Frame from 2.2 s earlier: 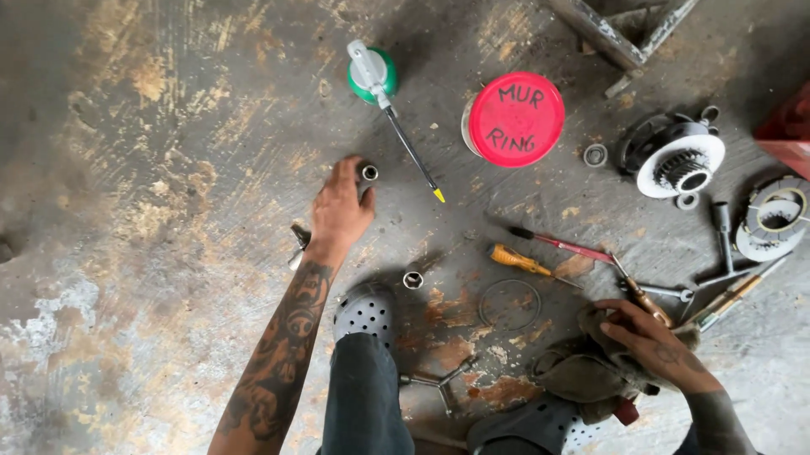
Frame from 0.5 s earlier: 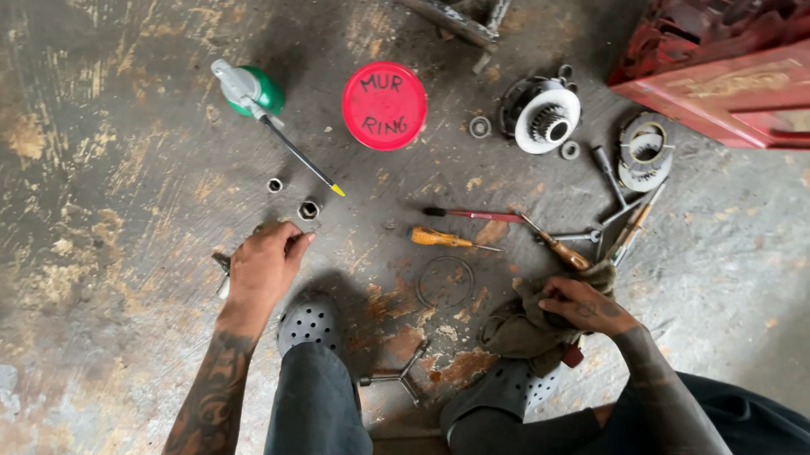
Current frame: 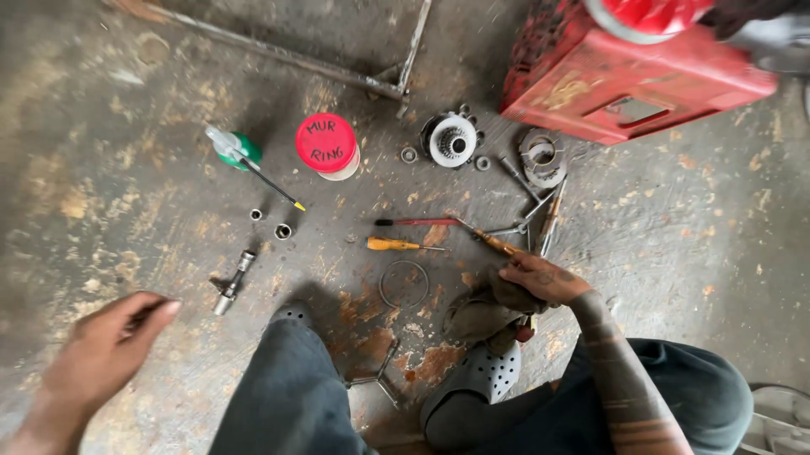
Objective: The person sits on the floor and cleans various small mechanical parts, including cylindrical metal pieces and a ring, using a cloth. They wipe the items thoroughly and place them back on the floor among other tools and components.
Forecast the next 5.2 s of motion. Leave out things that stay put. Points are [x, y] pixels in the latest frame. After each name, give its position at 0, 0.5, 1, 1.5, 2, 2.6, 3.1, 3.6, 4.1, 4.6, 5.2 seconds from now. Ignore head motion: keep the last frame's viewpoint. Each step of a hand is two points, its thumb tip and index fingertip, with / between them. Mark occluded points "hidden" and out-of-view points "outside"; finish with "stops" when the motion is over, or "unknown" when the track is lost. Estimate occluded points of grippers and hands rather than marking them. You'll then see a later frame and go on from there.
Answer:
Y-shaped socket wrench: [378, 378] [378, 378] [378, 378] [387, 350] [393, 331] [417, 199] [332, 205] [326, 218] stops
dirty olive cloth: [500, 306] [542, 304] [441, 355] [354, 319] [367, 315] [372, 302] [371, 301] [388, 322] [413, 369] [432, 433] [426, 434]
left hand: [169, 315]/[169, 312] outside [411, 350]/[410, 316] [297, 286]/[296, 273] [307, 282]/[318, 291] [344, 298]/[354, 294] [347, 297]/[354, 287] [358, 303]/[358, 290] [398, 356]/[404, 339] [431, 403]/[443, 396] [420, 405]/[436, 358]
right hand: [499, 276]/[507, 274] [630, 279]/[600, 246] [477, 361]/[459, 331] [375, 364]/[371, 333] [397, 334]/[391, 325] [404, 205]/[400, 207] [321, 226]/[324, 215] [385, 322]/[374, 301] [375, 450]/[367, 345] outside/[414, 421] outside/[402, 375]

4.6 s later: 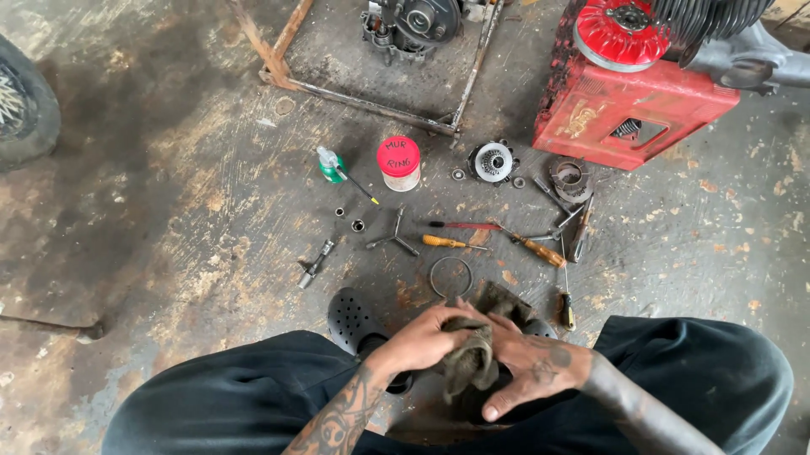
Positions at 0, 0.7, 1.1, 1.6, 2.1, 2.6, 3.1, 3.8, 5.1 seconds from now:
dirty olive cloth: [472, 351] [467, 335] [472, 328] [460, 326] [469, 321] [459, 316] [459, 310] [455, 330] [425, 347]
left hand: [471, 339]/[481, 336] [463, 324]/[475, 302] [466, 348]/[472, 337] [458, 327]/[457, 320] [473, 361]/[478, 344] [465, 336]/[462, 324] [462, 327]/[460, 310] [454, 333]/[475, 333] [350, 327]/[345, 317]
right hand: [491, 417]/[458, 342] [477, 352]/[451, 282] [487, 355]/[459, 288] [488, 343]/[454, 282] [482, 367]/[452, 298] [502, 299]/[450, 283] [500, 279]/[453, 269] [521, 350]/[474, 272] [428, 350]/[413, 329]

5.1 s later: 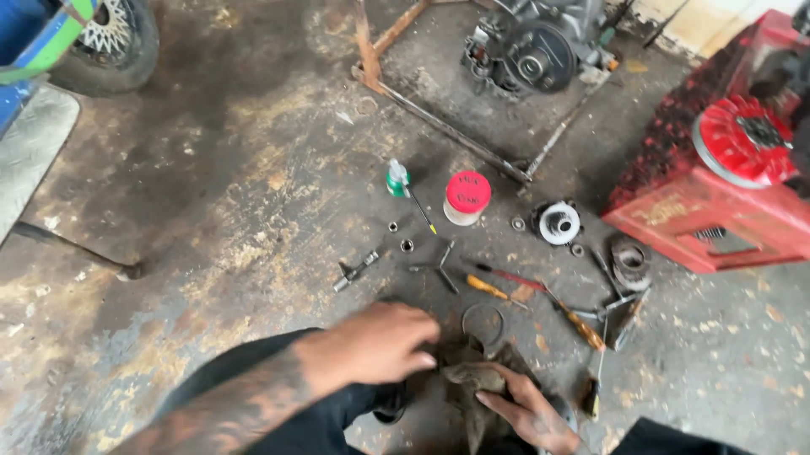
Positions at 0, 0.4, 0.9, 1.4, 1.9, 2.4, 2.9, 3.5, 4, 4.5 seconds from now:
dirty olive cloth: [478, 392] [477, 396] [477, 400] [476, 403] [513, 384] [569, 431] [583, 406] [582, 404] [531, 387] [571, 385]
left hand: [424, 357]/[418, 344] [314, 233]/[312, 234] [255, 355]/[251, 358] [357, 311]/[342, 322] [478, 366]/[495, 363] [540, 377]/[619, 361] [572, 400]/[644, 342] [605, 415]/[605, 357] [551, 349]/[574, 322] [566, 398]/[551, 338]

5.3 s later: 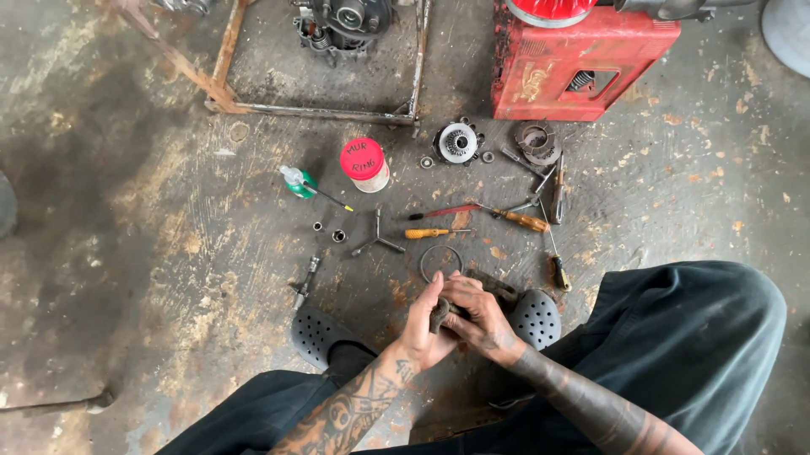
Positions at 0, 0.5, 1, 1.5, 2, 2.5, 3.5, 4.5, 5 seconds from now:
dirty olive cloth: [445, 312] [451, 308] [465, 305] [469, 312] [460, 321] [447, 313] [440, 319] [475, 278] [484, 253]
left hand: [437, 274]/[455, 272] [441, 276]/[467, 273] [462, 284]/[477, 269] [485, 317]/[495, 310] [460, 299]/[473, 297] [389, 271]/[409, 258] [369, 258]/[396, 233] [474, 302]/[478, 298] [452, 307]/[451, 244]
right hand: [437, 319]/[428, 301] [443, 308]/[436, 307] [469, 283]/[454, 275] [479, 302]/[489, 231] [453, 306]/[461, 243] [416, 346]/[408, 317] [414, 343]/[409, 319] [485, 257]/[490, 231] [486, 252]/[493, 217]

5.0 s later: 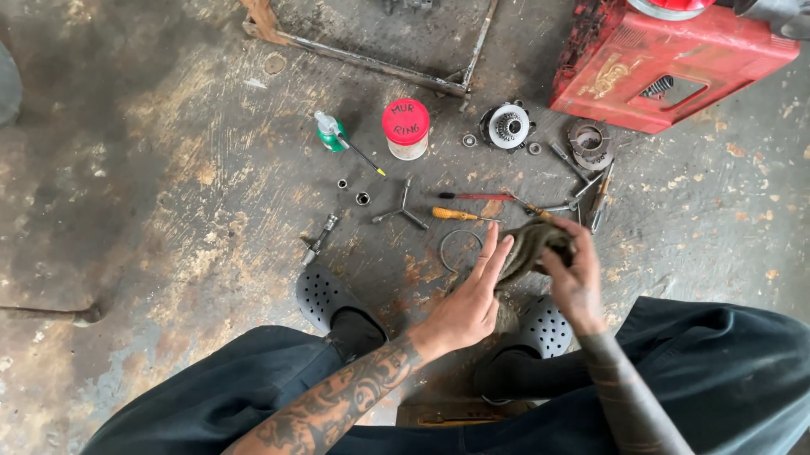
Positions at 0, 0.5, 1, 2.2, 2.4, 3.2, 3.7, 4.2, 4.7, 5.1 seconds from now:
dirty olive cloth: [532, 250] [457, 284] [488, 294] [467, 302] [482, 303] [465, 334] [453, 348] [489, 304] [478, 337] [468, 278]
left hand: [489, 300]/[506, 235] [500, 317]/[496, 228] [465, 245]/[464, 211] [474, 255]/[466, 255] [467, 271]/[488, 223] [469, 293]/[507, 242] [496, 278]/[490, 241] [498, 278]/[510, 285] [496, 291]/[506, 309] [445, 240]/[480, 250]
right hand: [534, 250]/[551, 214] [481, 308]/[467, 281] [476, 288]/[475, 287] [483, 282]/[467, 268] [480, 278]/[470, 270] [459, 291]/[458, 290] [453, 332]/[442, 320] [496, 303]/[519, 245] [483, 316]/[501, 248] [450, 315]/[470, 254]

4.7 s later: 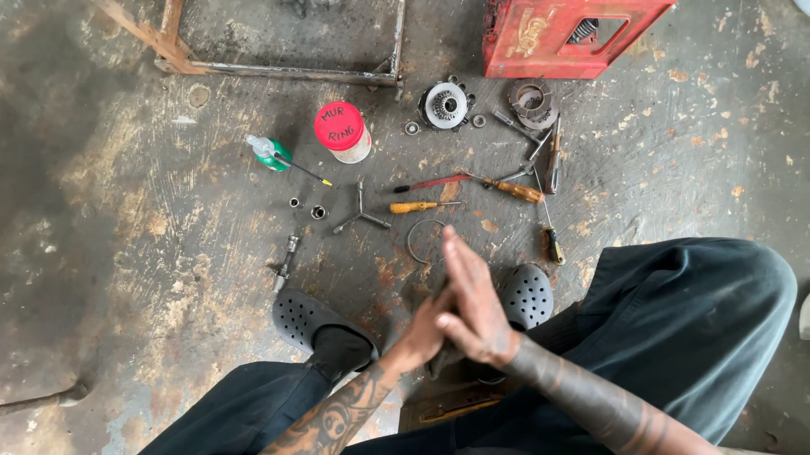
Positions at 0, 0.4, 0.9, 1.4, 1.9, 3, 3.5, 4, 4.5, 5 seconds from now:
dirty olive cloth: [443, 335] [426, 275] [450, 270] [420, 297] [437, 292] [458, 277] [461, 288] [472, 297] [784, 152] [635, 215]
left hand: [456, 283]/[473, 296] [396, 242]/[437, 242] [437, 248]/[472, 260] [360, 235]/[413, 229] [372, 238]/[420, 219] [453, 294]/[449, 226] [479, 320]/[468, 242] [465, 322]/[458, 247] [409, 308]/[409, 270] [406, 316]/[405, 289]
right hand: [438, 316]/[443, 242] [413, 318]/[418, 253] [448, 266]/[446, 231] [413, 318]/[411, 276] [438, 294]/[433, 258] [440, 290]/[444, 260] [443, 296]/[447, 271] [454, 280]/[458, 258] outside [659, 224]/[656, 201]

